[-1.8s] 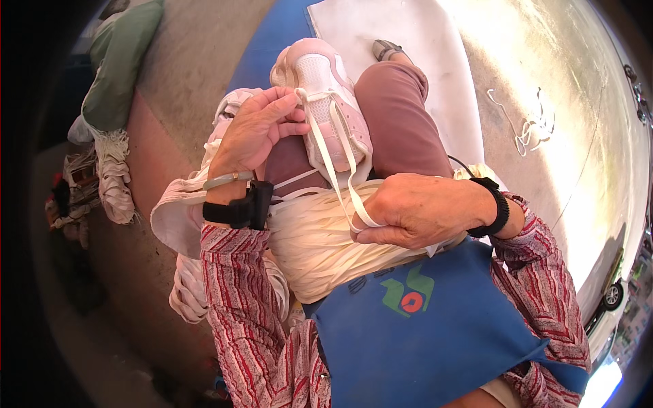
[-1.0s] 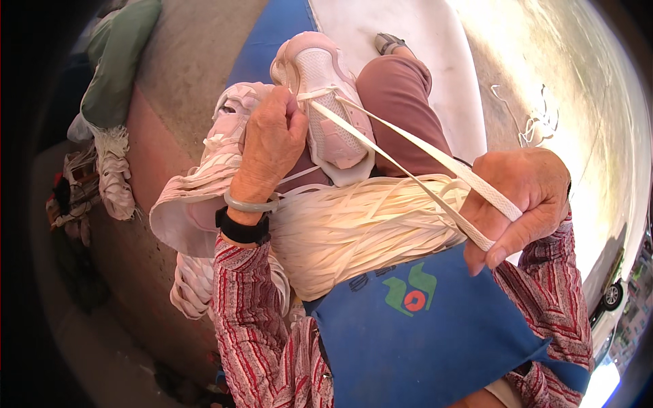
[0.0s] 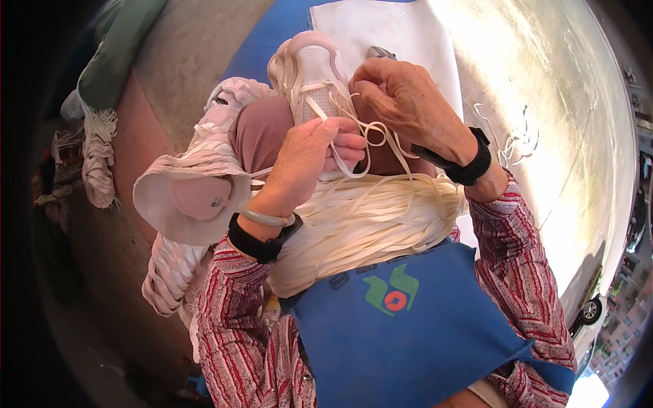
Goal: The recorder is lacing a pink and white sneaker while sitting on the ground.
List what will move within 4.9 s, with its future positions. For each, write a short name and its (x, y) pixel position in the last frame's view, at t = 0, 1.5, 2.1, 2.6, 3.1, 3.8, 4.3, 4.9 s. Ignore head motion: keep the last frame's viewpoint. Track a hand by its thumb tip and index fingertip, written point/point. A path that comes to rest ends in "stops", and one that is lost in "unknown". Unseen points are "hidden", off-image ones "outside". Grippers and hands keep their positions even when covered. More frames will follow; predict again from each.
flat white shoelace: (347, 128) (340, 113) (331, 105) (332, 103) (327, 107) (325, 112) (316, 123) (322, 122)
left hand: (336, 116)/(352, 125) (352, 109)/(344, 128) (341, 122)/(334, 135) (338, 126)/(335, 139) (329, 129)/(329, 136) (325, 136)/(324, 139) (295, 177)/(291, 180) (316, 144)/(327, 156)
right hand: (361, 88)/(361, 91) (341, 79)/(339, 77) (339, 93)/(342, 81) (343, 81)/(351, 81) (337, 78)/(330, 77) (343, 87)/(346, 88) (341, 89)/(342, 89) (356, 91)/(355, 83)

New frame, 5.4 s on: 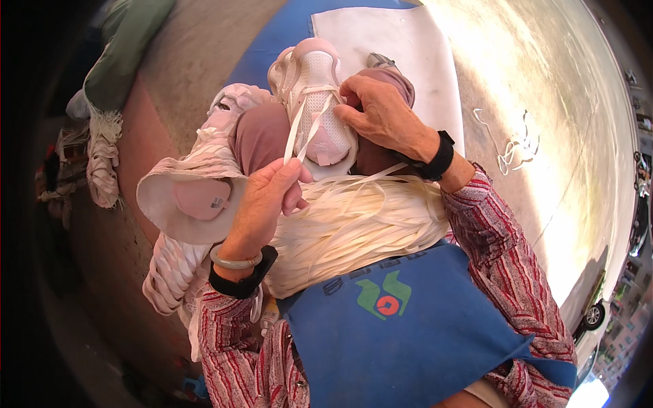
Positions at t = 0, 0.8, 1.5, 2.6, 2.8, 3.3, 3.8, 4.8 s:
flat white shoelace: (313, 131) (227, 98) (144, 151) (320, 127) (310, 116) (321, 125) (321, 119) (311, 100)
left hand: (289, 156)/(305, 175) (97, 130)/(110, 139) unknown
right hand: (344, 105)/(349, 100) (314, 148)/(305, 150) (304, 100)/(292, 81) (295, 243)/(289, 232) (311, 262)/(290, 250) (338, 139)/(330, 131) (329, 106)/(326, 124) (418, 94)/(419, 108)

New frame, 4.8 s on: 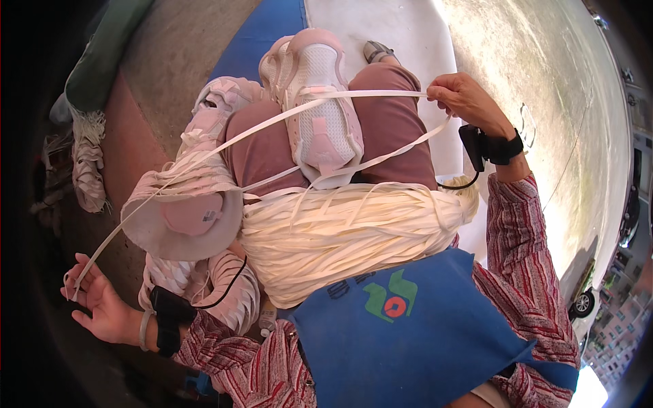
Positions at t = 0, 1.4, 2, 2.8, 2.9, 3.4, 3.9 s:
left hand: (72, 302)/(70, 292) (277, 107)/(277, 97) (277, 98)/(274, 97) (280, 128)/(285, 132) (278, 124)/(281, 124) (282, 109)/(286, 112) (284, 107)/(288, 110)
right hand: (430, 91)/(429, 105) (426, 112)/(418, 107) (427, 100)/(423, 90) (399, 150)/(405, 146) (417, 130)/(419, 128) (379, 156)/(376, 147) (402, 135)/(406, 133)

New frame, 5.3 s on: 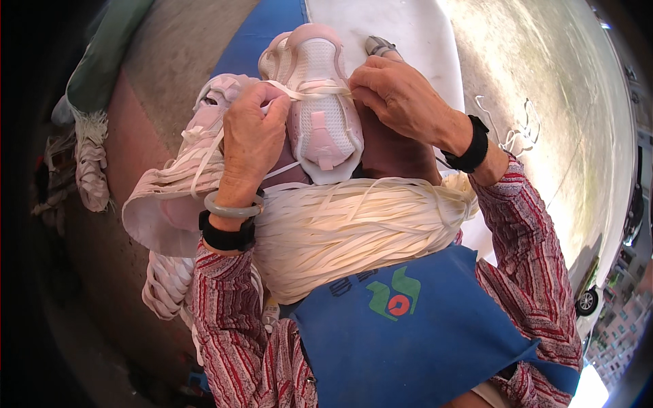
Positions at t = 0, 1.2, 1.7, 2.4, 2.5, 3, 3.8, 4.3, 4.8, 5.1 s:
flat white shoelace: (318, 92) (315, 85) (303, 86) (292, 88) (293, 87) (295, 84) (291, 84) (292, 82) (295, 86) (301, 89)
pink and white sneaker upper: (320, 100) (322, 99) (320, 99) (310, 95) (311, 93) (309, 91) (306, 88) (308, 88) (307, 89) (309, 97)
left hand: (283, 98)/(285, 99) (294, 115)/(285, 83) (286, 107)/(284, 98) (280, 98)/(280, 93) (278, 99)/(279, 95) (276, 94)/(281, 94) (280, 93)/(278, 97) (282, 95)/(281, 96) (293, 121)/(286, 101) (290, 115)/(284, 99)
right hand: (358, 91)/(359, 88) (348, 114)/(353, 94) (346, 105)/(341, 92) (311, 110)/(320, 103) (311, 108)/(320, 104) (306, 105)/(311, 101) (295, 99)/(300, 98) (296, 100)/(304, 100) (303, 113)/(307, 101) (323, 117)/(327, 111)

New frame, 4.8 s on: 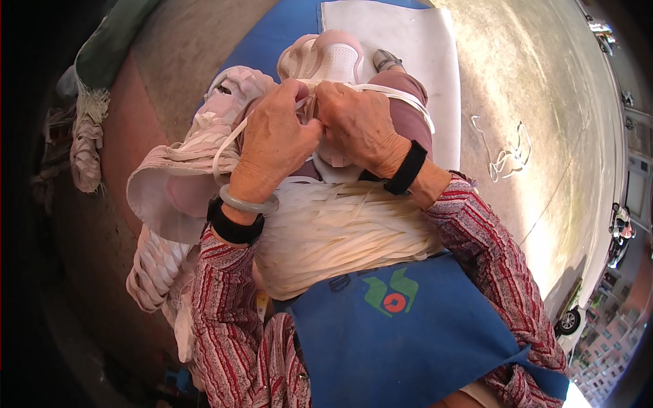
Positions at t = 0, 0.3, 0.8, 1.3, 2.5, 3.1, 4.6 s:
flat white shoelace: (316, 86) (323, 89) (352, 121) (374, 140) (345, 135) (341, 121) (342, 128)
pink and white sneaker upper: (332, 90) (332, 97) (343, 99) (343, 99) (342, 99) stops
left hand: (311, 119)/(306, 99) (309, 113)/(304, 97) (352, 110)/(371, 142) (485, 275)/(473, 267) (321, 96)/(311, 113) (341, 130)/(334, 120) (334, 158)/(321, 165)
right hand: (320, 112)/(326, 102) (342, 118)/(346, 114) (368, 295)/(369, 293) (373, 125)/(357, 150) (340, 229)/(360, 221) (335, 239)/(342, 227) (369, 150)/(361, 135)

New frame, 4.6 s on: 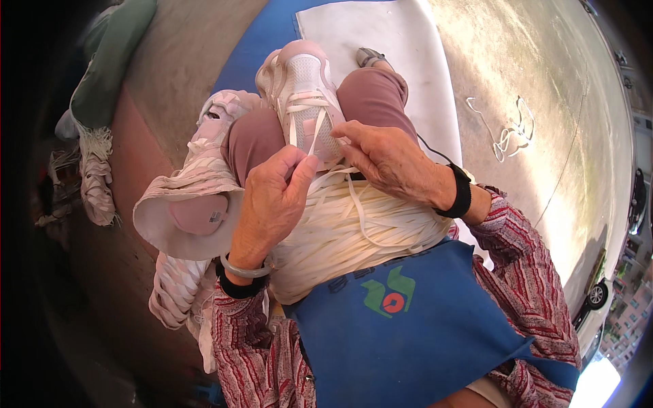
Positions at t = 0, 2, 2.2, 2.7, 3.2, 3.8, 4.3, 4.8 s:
flat white shoelace: (316, 135) (287, 121) (292, 120) (310, 119) stops
left hand: (312, 164)/(303, 173) (131, 270)/(149, 288) (109, 298)/(123, 309) (128, 250)/(133, 232) (270, 139)/(271, 148) (259, 135)/(255, 140) (255, 147)/(254, 147) (230, 139)/(230, 129)
right hand: (347, 151)/(337, 138) (381, 130)/(383, 146) (388, 125)/(396, 143) (401, 127)/(414, 130) (425, 137)/(423, 133) (428, 123)/(423, 114) (406, 194)/(398, 187) (410, 166)/(404, 164)

